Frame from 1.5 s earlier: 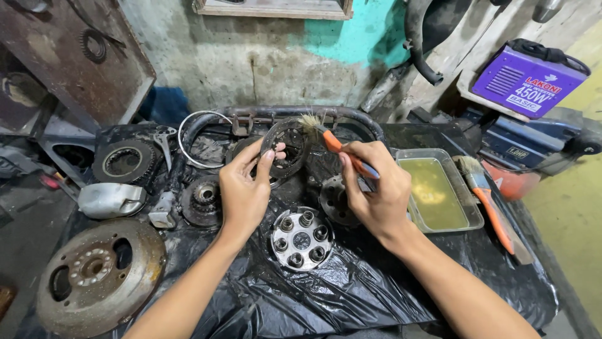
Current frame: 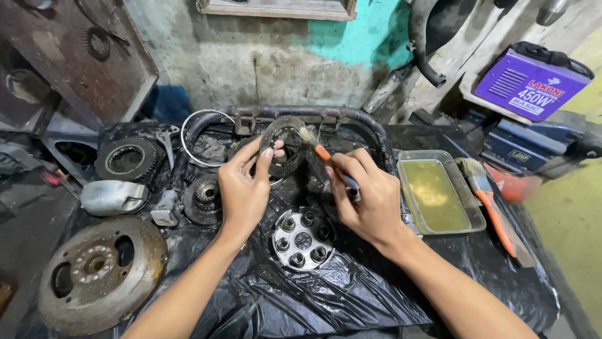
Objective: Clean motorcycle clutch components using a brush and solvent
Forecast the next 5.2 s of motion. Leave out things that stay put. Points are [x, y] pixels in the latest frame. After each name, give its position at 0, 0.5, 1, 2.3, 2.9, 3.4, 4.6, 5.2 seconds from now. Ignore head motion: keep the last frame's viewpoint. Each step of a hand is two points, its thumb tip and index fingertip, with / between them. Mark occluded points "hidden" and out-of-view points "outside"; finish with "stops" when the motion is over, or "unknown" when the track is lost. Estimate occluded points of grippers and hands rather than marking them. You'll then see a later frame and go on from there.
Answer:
orange-handled paintbrush: [326, 157] [328, 158] [324, 165] [326, 163] [316, 180] [320, 173] stops
right hand: [331, 168]/[328, 163] [331, 171]/[328, 164] [326, 175]/[324, 170] [336, 171]/[330, 168] [322, 188]/[317, 185] [329, 182]/[323, 178] stops

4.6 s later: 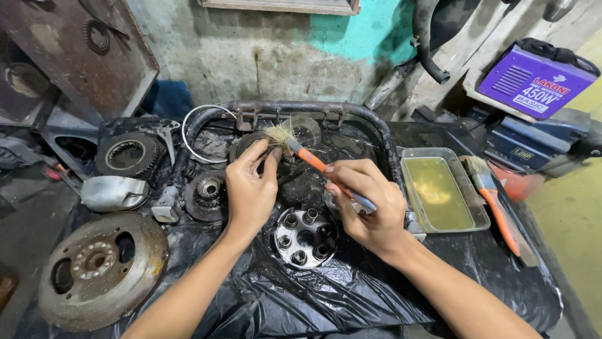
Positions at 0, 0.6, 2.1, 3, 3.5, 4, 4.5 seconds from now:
orange-handled paintbrush: [320, 166] [323, 168] [338, 152] [328, 172] [323, 188] [325, 210] [343, 302]
left hand: [274, 154]/[273, 139] [276, 151]/[279, 136] [273, 147]/[276, 130] [267, 144]/[268, 126] [268, 144]/[270, 127] stops
right hand: [329, 184]/[329, 178] [329, 183]/[330, 176] [345, 161]/[339, 157] [336, 178]/[330, 175] [324, 207]/[322, 197] [330, 223]/[331, 218] [358, 304]/[351, 307]

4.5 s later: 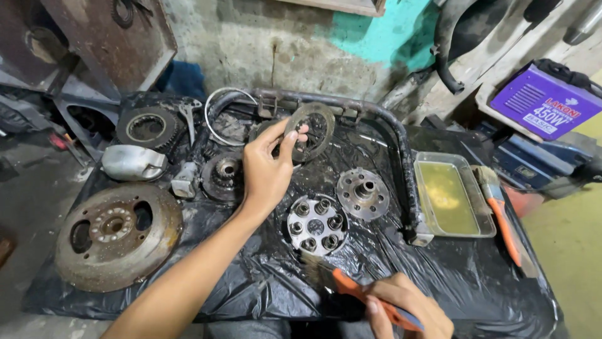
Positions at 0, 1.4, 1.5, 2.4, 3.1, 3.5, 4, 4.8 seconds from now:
orange-handled paintbrush: [356, 288] [391, 282] [398, 278] [420, 269] [418, 267] stops
toothed steel clutch plate ring: [309, 133] [322, 134] [327, 132] [329, 201] [318, 215] [318, 219] stops
left hand: [294, 134]/[299, 117] [312, 147]/[321, 126] [313, 148]/[323, 128] [322, 184]/[334, 182] [311, 194]/[320, 185] [311, 197]/[316, 186] [320, 203]/[319, 184] [316, 207]/[320, 187]
right hand: [370, 291]/[363, 294] [405, 303]/[400, 289] [414, 301]/[409, 289] [443, 280]/[434, 272] [439, 278]/[434, 271] [434, 274]/[428, 269] [432, 276]/[428, 269] [438, 276]/[430, 271]

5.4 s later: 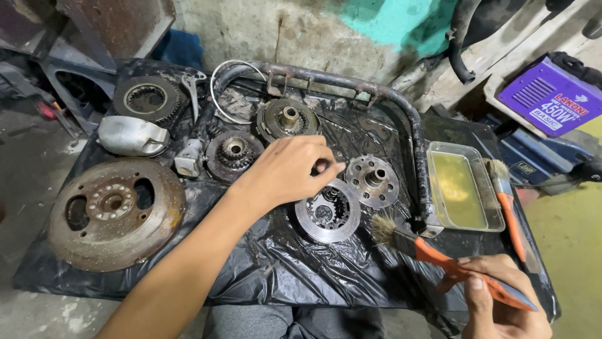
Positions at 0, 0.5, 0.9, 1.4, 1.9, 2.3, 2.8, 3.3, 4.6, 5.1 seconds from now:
orange-handled paintbrush: [442, 259] [436, 182] [422, 127] [413, 135] [408, 156] [381, 182] [379, 181] [391, 160] hidden hidden
left hand: [342, 167]/[329, 170] [341, 167]/[328, 173] [343, 197]/[336, 181] [348, 196]/[341, 181] [337, 183]/[333, 177] [330, 180]/[335, 178] [330, 181]/[334, 177] [333, 183]/[334, 176] [334, 179]/[339, 174] [332, 178]/[339, 179]
right hand: [477, 268]/[466, 264] [452, 161]/[447, 175] [457, 94]/[452, 108] [445, 104]/[433, 116] [448, 115]/[432, 125] [388, 148]/[383, 158] [387, 141]/[382, 150] [413, 120]/[400, 133] unknown

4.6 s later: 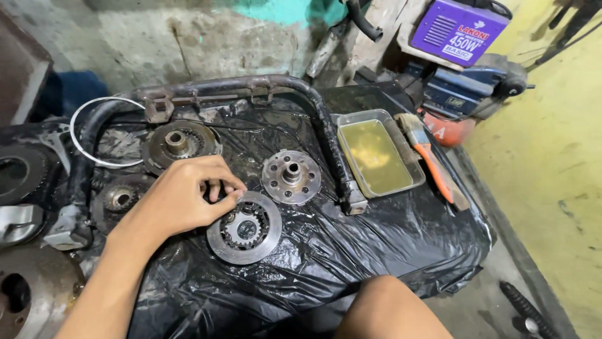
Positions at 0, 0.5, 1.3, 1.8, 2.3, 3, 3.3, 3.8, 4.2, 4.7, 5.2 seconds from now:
orange-handled paintbrush: hidden hidden [233, 235] [273, 157] [278, 145] [264, 155] [244, 173] [247, 176] [247, 196] [256, 203] [262, 204]
left hand: [235, 198]/[240, 191] [236, 196]/[244, 195] [224, 198]/[226, 193] [230, 194]/[230, 190] [218, 165]/[218, 168] [204, 155]/[211, 162] [188, 148]/[210, 157] [180, 145]/[211, 153] [169, 143]/[208, 152] [196, 145]/[208, 155] [204, 151]/[211, 152]

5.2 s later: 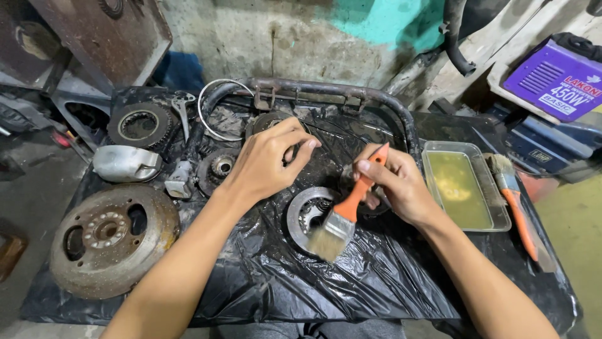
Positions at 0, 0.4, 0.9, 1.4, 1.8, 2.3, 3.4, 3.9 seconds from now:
orange-handled paintbrush: [349, 204] [332, 191] [345, 191] [365, 196] [373, 192] [379, 183] [386, 162] [381, 169]
left hand: [312, 143]/[314, 146] [314, 143]/[316, 147] [316, 145]/[318, 149] stops
right hand: [363, 164]/[354, 172] [357, 164]/[348, 169] [366, 157]/[357, 164] [376, 155]/[369, 166] [378, 153]/[374, 165] [388, 144]/[382, 158] [407, 125]/[399, 136] [398, 129]/[391, 139]

